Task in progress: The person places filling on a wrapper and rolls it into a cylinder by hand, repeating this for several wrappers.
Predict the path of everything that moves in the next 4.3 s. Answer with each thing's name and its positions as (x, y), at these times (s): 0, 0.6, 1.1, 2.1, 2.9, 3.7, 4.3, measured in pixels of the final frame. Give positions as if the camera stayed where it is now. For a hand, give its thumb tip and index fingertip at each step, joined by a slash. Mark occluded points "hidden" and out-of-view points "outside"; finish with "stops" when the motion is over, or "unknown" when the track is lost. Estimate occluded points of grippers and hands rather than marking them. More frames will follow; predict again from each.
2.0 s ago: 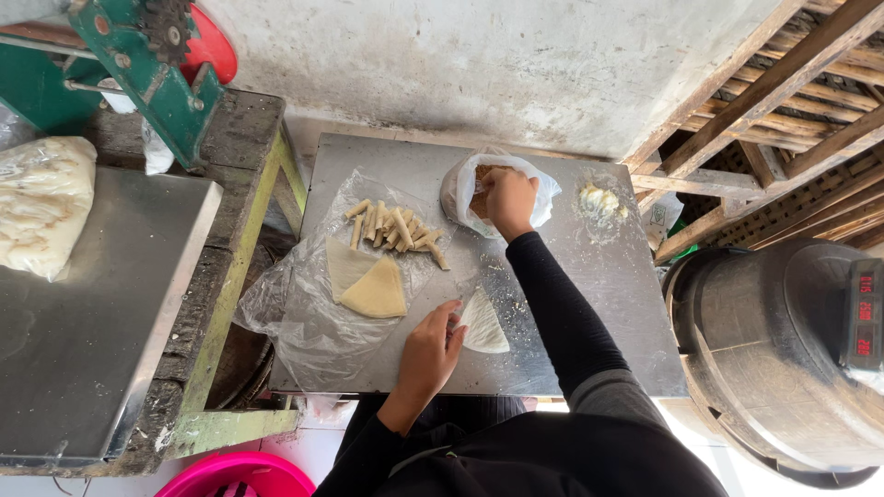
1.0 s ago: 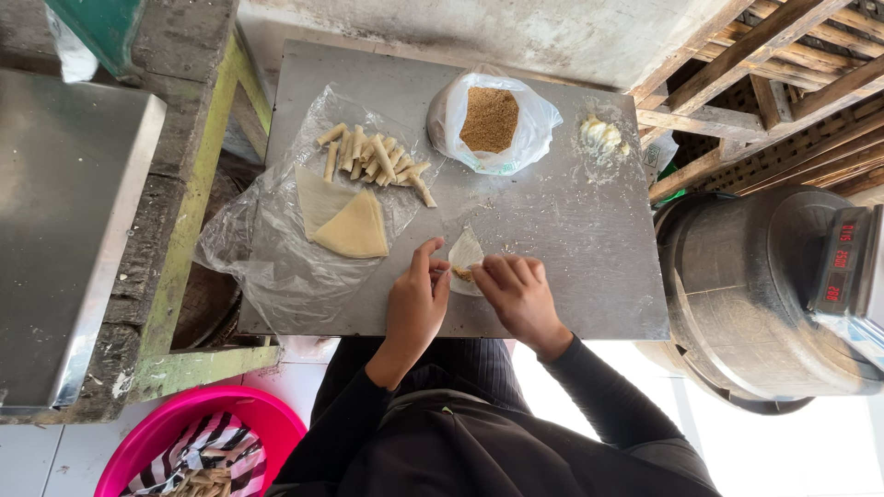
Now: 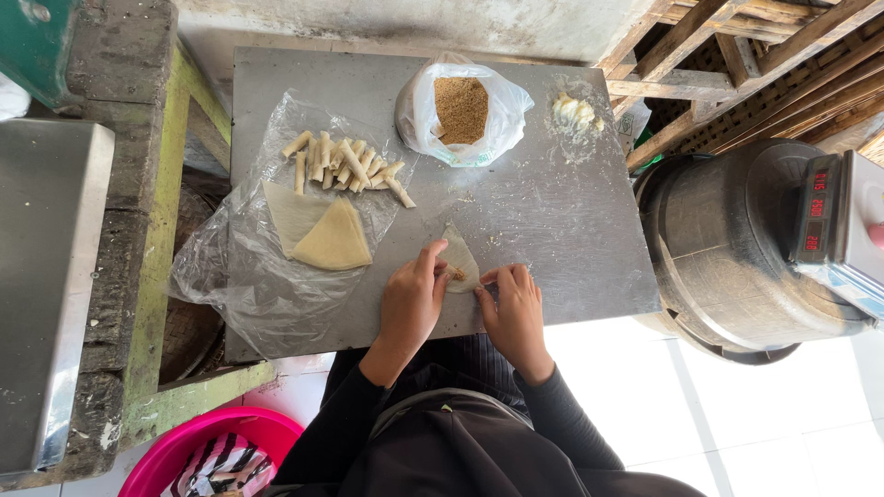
left hand: (448, 274)/(443, 243) (445, 276)/(441, 242) (444, 283)/(451, 250) (436, 269)/(444, 243) (442, 267)/(446, 245) (441, 264)/(446, 244) (443, 257)/(445, 238)
right hand: (481, 291)/(488, 281) (461, 281)/(465, 262) (460, 281)/(453, 268) (444, 291)/(444, 269) (454, 269)/(455, 261) (459, 270)/(456, 265) (461, 260)/(457, 256)

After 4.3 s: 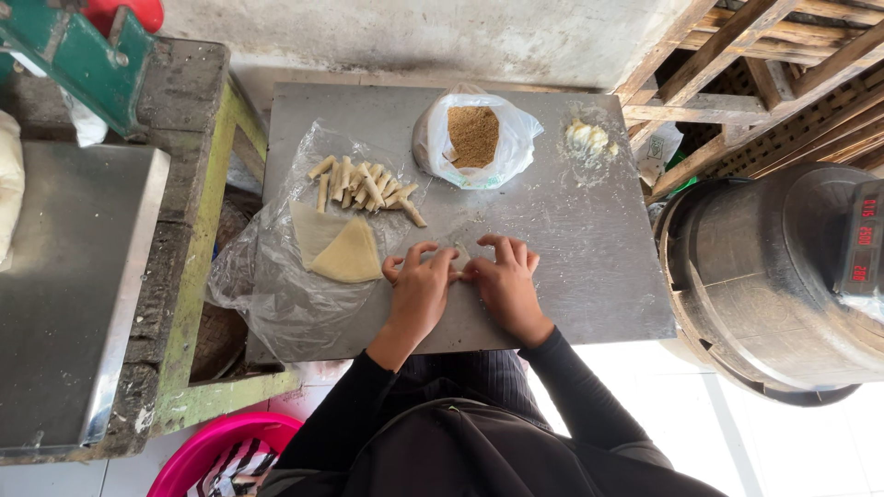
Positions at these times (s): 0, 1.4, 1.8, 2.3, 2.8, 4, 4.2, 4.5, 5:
triangular pastry wrapper: (460, 265) (449, 255) (439, 256) (392, 166) stops
triangular pastry wrapper: (349, 254) (349, 254) (349, 254) (349, 254) (346, 251) (392, 280) (365, 256) (406, 243) (457, 265)
left hand: (454, 273)/(456, 255) (432, 234)/(428, 209) (339, 264)/(307, 239) (326, 261)/(307, 239) (326, 262)/(309, 240) (402, 277)/(393, 256) (370, 272)/(352, 244) (410, 244)/(397, 212) (432, 268)/(431, 243)
right hand: (471, 276)/(468, 272) (447, 234)/(459, 223) (443, 256)/(443, 246) (357, 233)/(355, 213) (365, 251)/(362, 230) (501, 262)/(466, 232) (489, 261)/(450, 244) (490, 273)/(445, 264) (620, 195)/(605, 160)

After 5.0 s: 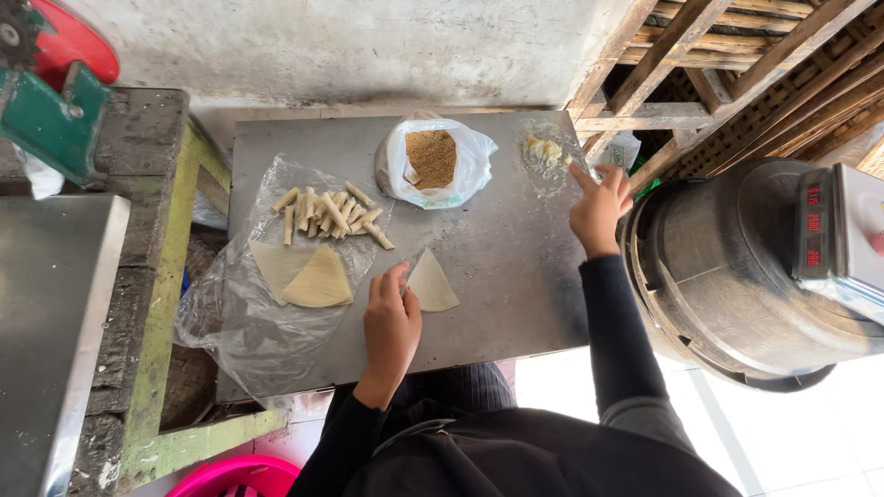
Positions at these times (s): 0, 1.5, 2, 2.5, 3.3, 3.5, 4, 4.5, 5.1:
small white plastic scoop: (410, 175) (410, 175) (410, 175) (418, 161) (438, 175) (444, 238) (432, 204) (418, 168) (418, 168)
left hand: (407, 292)/(403, 267) (415, 299)/(407, 277) (416, 299)/(407, 278) (417, 298)/(408, 277) (420, 301)/(403, 273) (422, 304)/(402, 274) (418, 304)/(396, 275) (432, 303)/(420, 277) (434, 305)/(426, 278)
right hand: (588, 204)/(570, 171) (458, 271)/(419, 259) (435, 175)/(429, 154) (436, 159)/(429, 157) (448, 171)/(447, 167) (458, 227)/(454, 228) (460, 279)/(446, 268) (458, 226)/(457, 202) (461, 303)/(464, 291)

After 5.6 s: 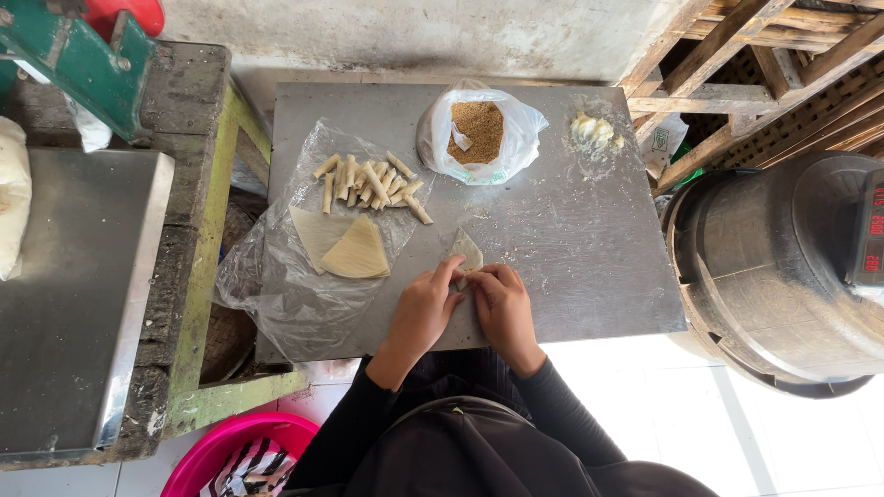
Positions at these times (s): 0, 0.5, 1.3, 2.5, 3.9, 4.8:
triangular pastry wrapper: (466, 260) (460, 257) (459, 252) (457, 265) (431, 244) (422, 248)
left hand: (462, 296)/(462, 260) (459, 268)/(454, 243) (455, 258)/(457, 239) (453, 268)/(455, 246) (438, 249)/(410, 219) (436, 252)/(401, 224)
right hand: (477, 285)/(471, 273) (469, 269)/(471, 260) (468, 258)/(468, 254) (470, 264)/(470, 259) (462, 254)/(441, 233) (486, 258)/(447, 241)

